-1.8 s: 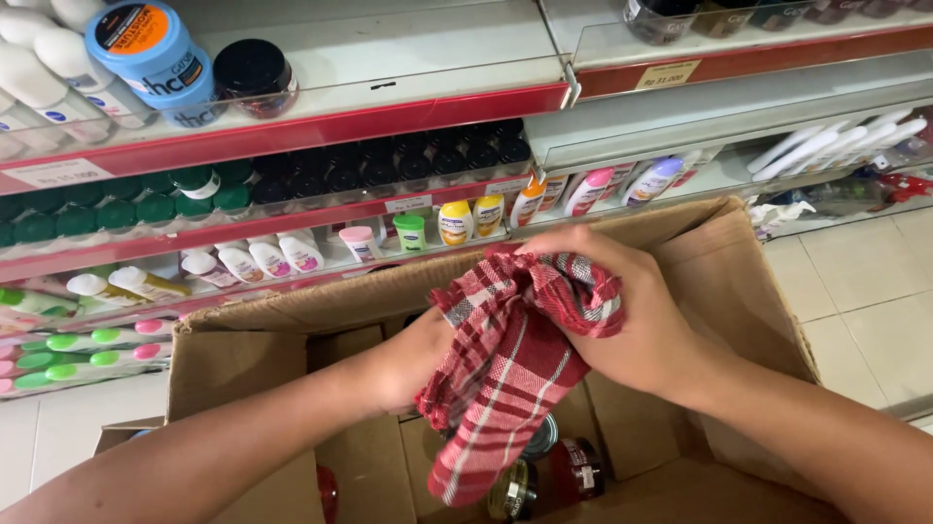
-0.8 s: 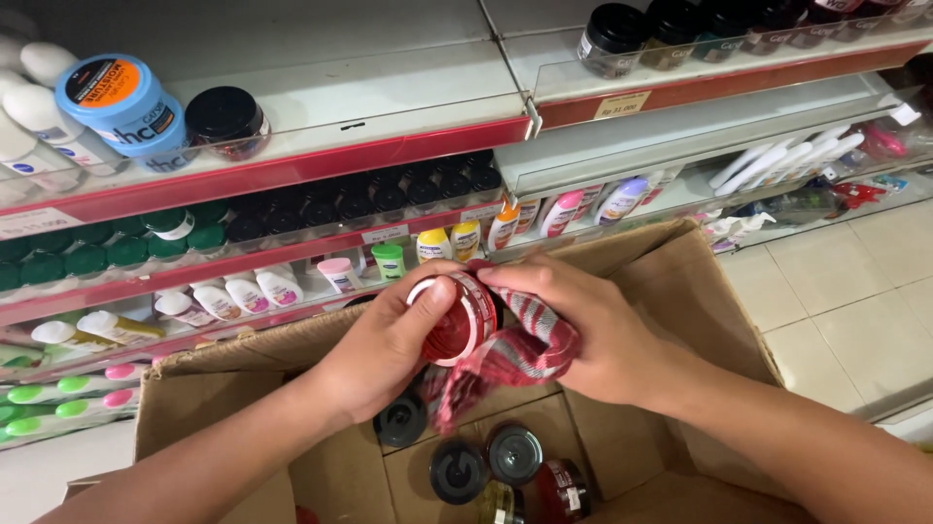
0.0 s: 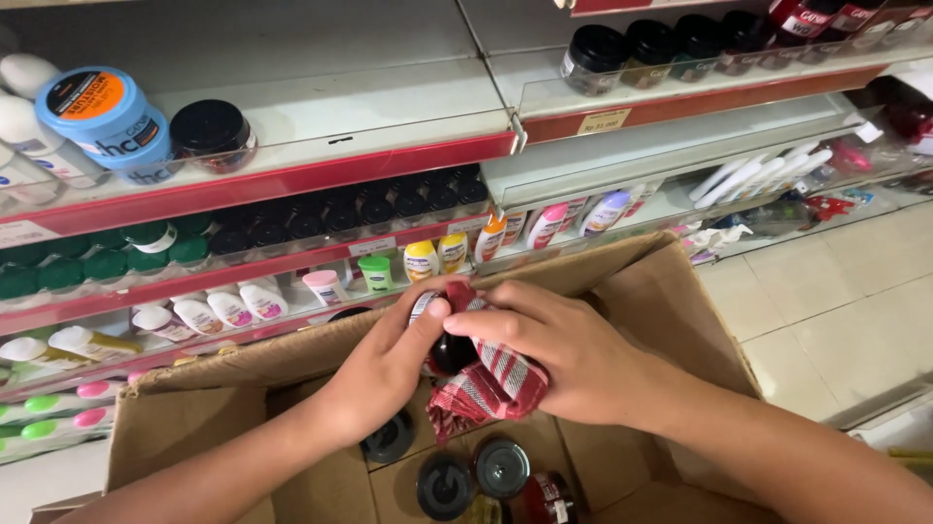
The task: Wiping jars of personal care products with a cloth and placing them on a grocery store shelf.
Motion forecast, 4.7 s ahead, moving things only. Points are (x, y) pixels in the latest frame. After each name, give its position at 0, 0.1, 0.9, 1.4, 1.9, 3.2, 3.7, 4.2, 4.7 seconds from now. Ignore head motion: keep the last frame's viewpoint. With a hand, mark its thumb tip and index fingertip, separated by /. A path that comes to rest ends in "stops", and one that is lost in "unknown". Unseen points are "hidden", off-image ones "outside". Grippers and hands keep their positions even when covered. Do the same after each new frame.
red plaid cloth: (488, 381) (499, 368) (490, 369) (499, 385) (477, 372) (485, 412) (505, 410) (505, 410) (507, 388)
red jar with black lid: (445, 338) (453, 342) (468, 309) (469, 325) hidden hidden (471, 367) (447, 360) (458, 336)
left hand: (438, 304)/(469, 293) (437, 304)/(474, 297) (479, 322)/(471, 286) (488, 336)/(482, 283) (443, 295)/(481, 282) (476, 349)/(472, 293) (497, 413)/(468, 313) (461, 425)/(438, 328) (474, 389)/(435, 319)
right hand: (487, 402)/(456, 321) (484, 382)/(465, 302) (502, 340)/(492, 280) (489, 395)/(478, 294) (486, 353)/(479, 291) (470, 407)/(482, 302) (508, 316)/(471, 287) (480, 342)/(457, 297) (506, 307)/(479, 277)

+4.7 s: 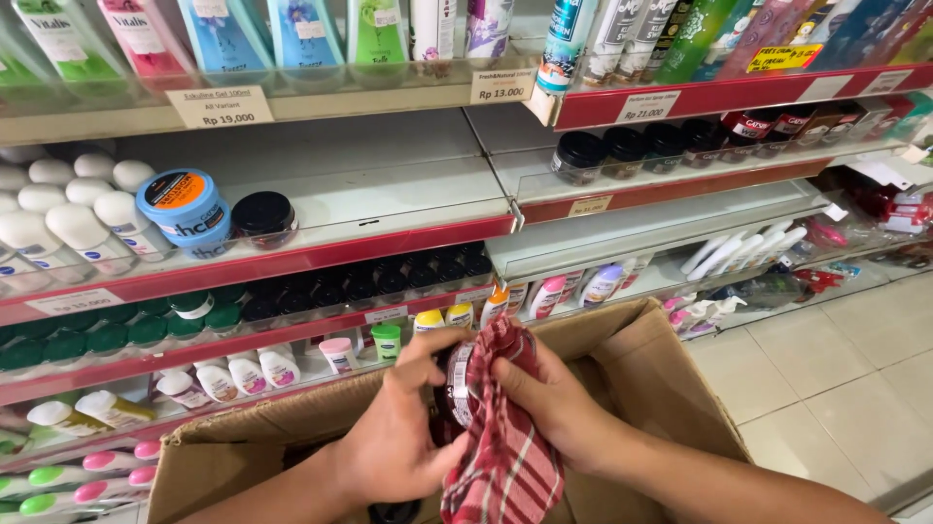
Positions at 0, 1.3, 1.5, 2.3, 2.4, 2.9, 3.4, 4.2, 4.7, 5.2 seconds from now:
red plaid cloth: (503, 437) (500, 430) (505, 431) (476, 440) (478, 440) (474, 435) (470, 434) (494, 429) (481, 440) (479, 441)
red jar with black lid: (458, 386) (458, 373) (454, 399) hidden hidden hidden hidden (442, 395) stops
left hand: (473, 434)/(439, 370) (476, 435)/(445, 316) (481, 472)/(460, 344) (476, 429)/(478, 360) (484, 427)/(487, 352) (487, 453)/(490, 334) (447, 369)/(472, 329) (429, 398)/(445, 334) (448, 417)/(460, 360) (447, 410)/(455, 352)
right hand: (500, 363)/(476, 339) (506, 411)/(506, 343) (505, 389)/(491, 359) (490, 398)/(474, 351) (490, 397)/(479, 343) (484, 412)/(486, 342) (469, 470)/(466, 367) (481, 377)/(469, 339) (478, 409)/(485, 344) (458, 454)/(458, 367)

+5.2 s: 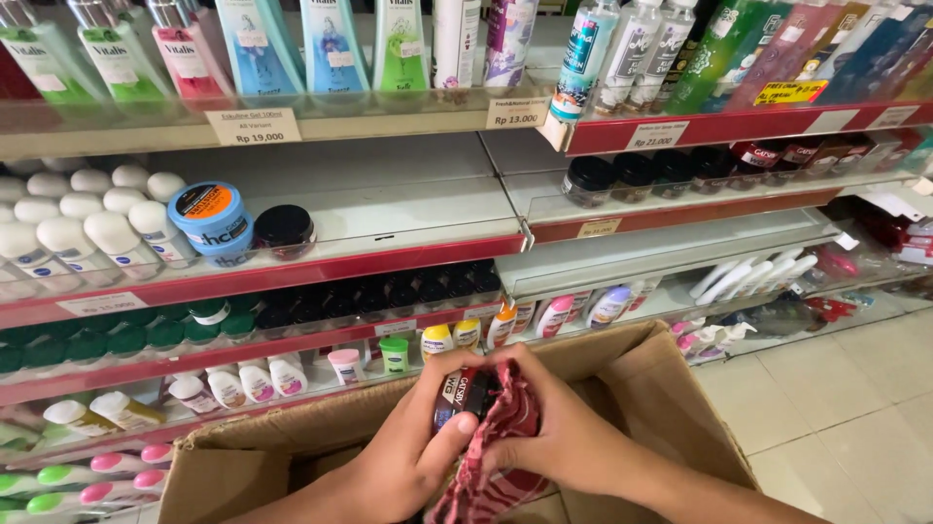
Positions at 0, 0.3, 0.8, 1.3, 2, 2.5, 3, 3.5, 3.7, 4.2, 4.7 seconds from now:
red plaid cloth: (499, 451) (505, 452) (502, 446) (525, 436) (491, 434) (494, 438) (512, 438) (493, 449) (493, 452) (521, 454) (495, 469)
red jar with black lid: (464, 399) (464, 409) (473, 406) (471, 448) (469, 379) (476, 373) (456, 386) (464, 378) (470, 382) (476, 403) (484, 396)
left hand: (468, 419)/(476, 362) (476, 432)/(481, 372) (478, 434)/(488, 363) (482, 492)/(479, 383) (456, 360)/(479, 328) (474, 378)/(487, 342) (445, 361)/(464, 342) (494, 402)/(445, 346) (475, 386)/(475, 351) (503, 431)/(505, 345) (478, 411)/(498, 339)
right hand: (479, 463)/(478, 377) (487, 431)/(488, 388) (482, 479)/(480, 375) (509, 430)/(491, 365) (517, 412)/(480, 341) (497, 410)/(494, 334) (511, 392)/(499, 350) (499, 435)/(489, 340) (501, 442)/(492, 368) (523, 417)/(501, 370) (481, 449)/(475, 370)

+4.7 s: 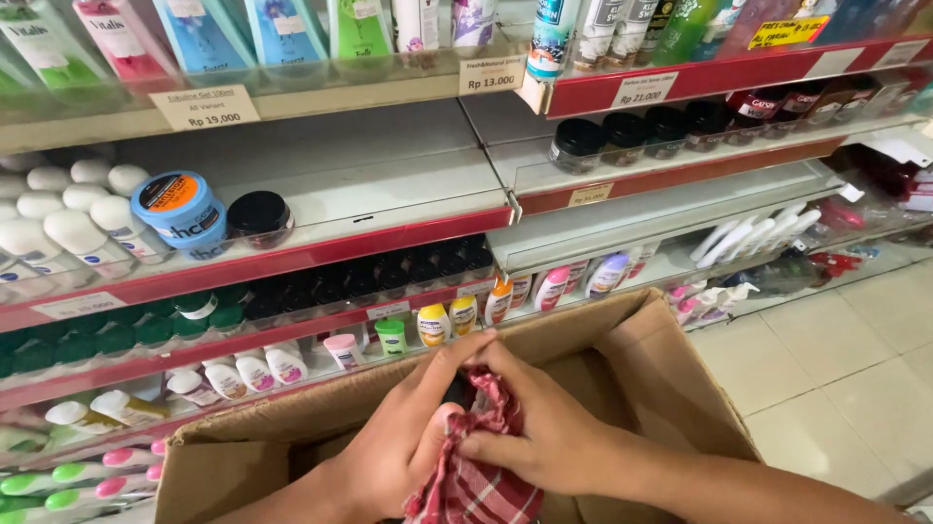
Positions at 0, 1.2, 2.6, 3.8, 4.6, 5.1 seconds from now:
red plaid cloth: (478, 463) (453, 433) (505, 443) (518, 451) (545, 523) (545, 523)
red jar with black lid: (461, 390) (460, 379) (454, 418) (443, 426) (378, 346) (320, 263)
left hand: (455, 406)/(474, 330) (438, 350)/(449, 351) (462, 362)/(479, 353) (429, 339)/(473, 348) (300, 287)/(355, 282) (294, 271)/(323, 240)
right hand: (463, 443)/(455, 361) (456, 449)/(441, 373) (473, 436)/(460, 360) (489, 401)/(485, 367) (383, 399)/(372, 290) (347, 257)/(339, 251)

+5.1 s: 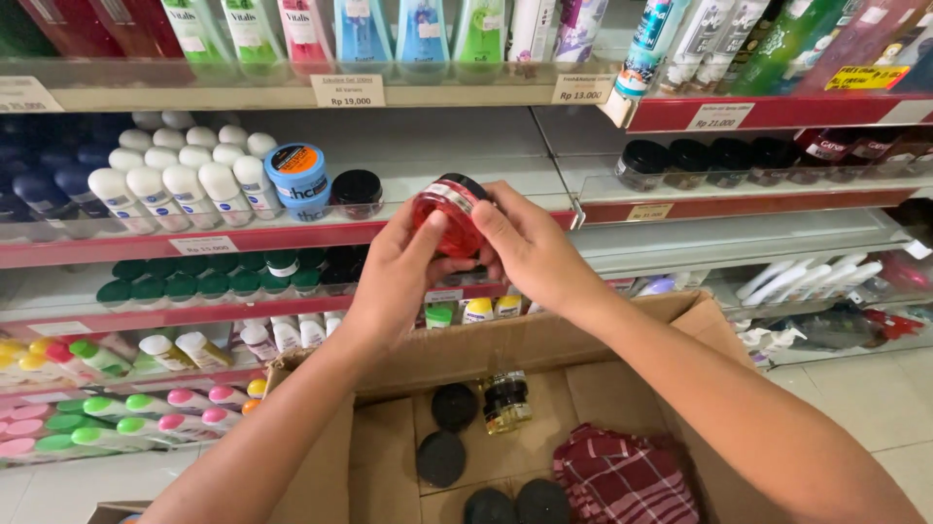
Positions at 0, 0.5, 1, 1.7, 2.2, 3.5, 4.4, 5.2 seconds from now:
red jar with black lid: (452, 215) (424, 196) (394, 178) (362, 176) (361, 180) (350, 170) (357, 235) (357, 235)
left hand: (435, 217)/(454, 199) (397, 196)/(419, 190) (367, 183)/(366, 170) (339, 186)/(331, 174) (328, 196)/(332, 172) (338, 221)/(339, 167) (500, 341)/(514, 334) (508, 438)/(522, 435)
right hand: (480, 210)/(463, 210) (435, 230)/(442, 187) (435, 176)/(427, 175) (377, 195)/(376, 148) (370, 197)/(372, 158) (367, 191)/(357, 150) (507, 346)/(507, 322) (562, 443)/(548, 421)

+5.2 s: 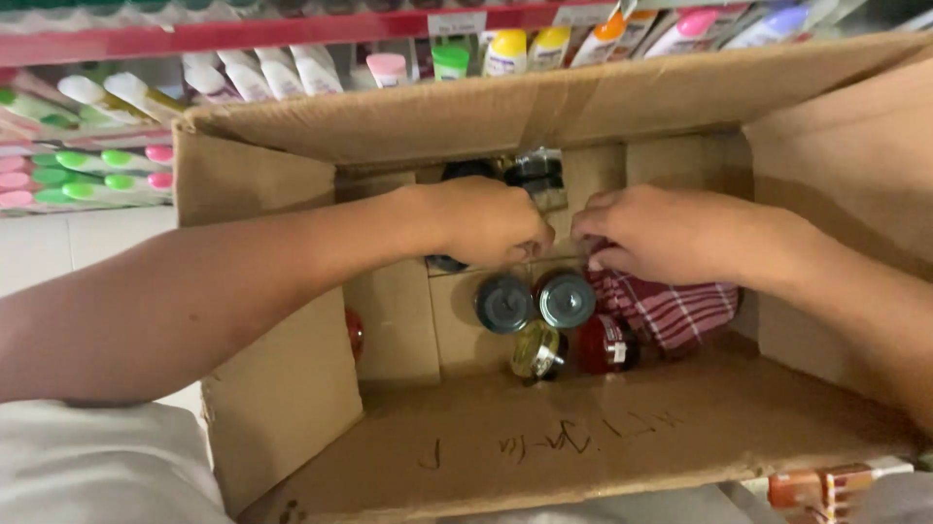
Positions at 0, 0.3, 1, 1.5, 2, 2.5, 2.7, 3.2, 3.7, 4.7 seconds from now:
red plaid cloth: (663, 303) (663, 303) (663, 303) (663, 303) (663, 303) (663, 303) (632, 350) (575, 249) (534, 243) (558, 230)
dark red jar with black lid: (564, 298) (559, 322) (557, 326) (620, 210) (566, 172) (520, 150) (511, 137) (518, 144) (551, 164) (545, 160)
left hand: (521, 258)/(537, 254) (498, 349)/(527, 313) (525, 350)/(532, 300) (591, 229)/(592, 182) (534, 72)/(610, 117) (482, 35)/(565, 103) (466, 19)/(555, 77) (478, 29)/(558, 71) (540, 105)/(570, 129) (504, 84)/(562, 111)
right hand: (591, 267)/(575, 239) (578, 344)/(568, 299) (558, 354)/(561, 295) (618, 250)/(614, 152) (557, 227)/(592, 118) (611, 302)/(621, 265) (625, 349)/(620, 301) (607, 247)/(586, 156) (533, 245)/(565, 181) (565, 226)/(557, 188)

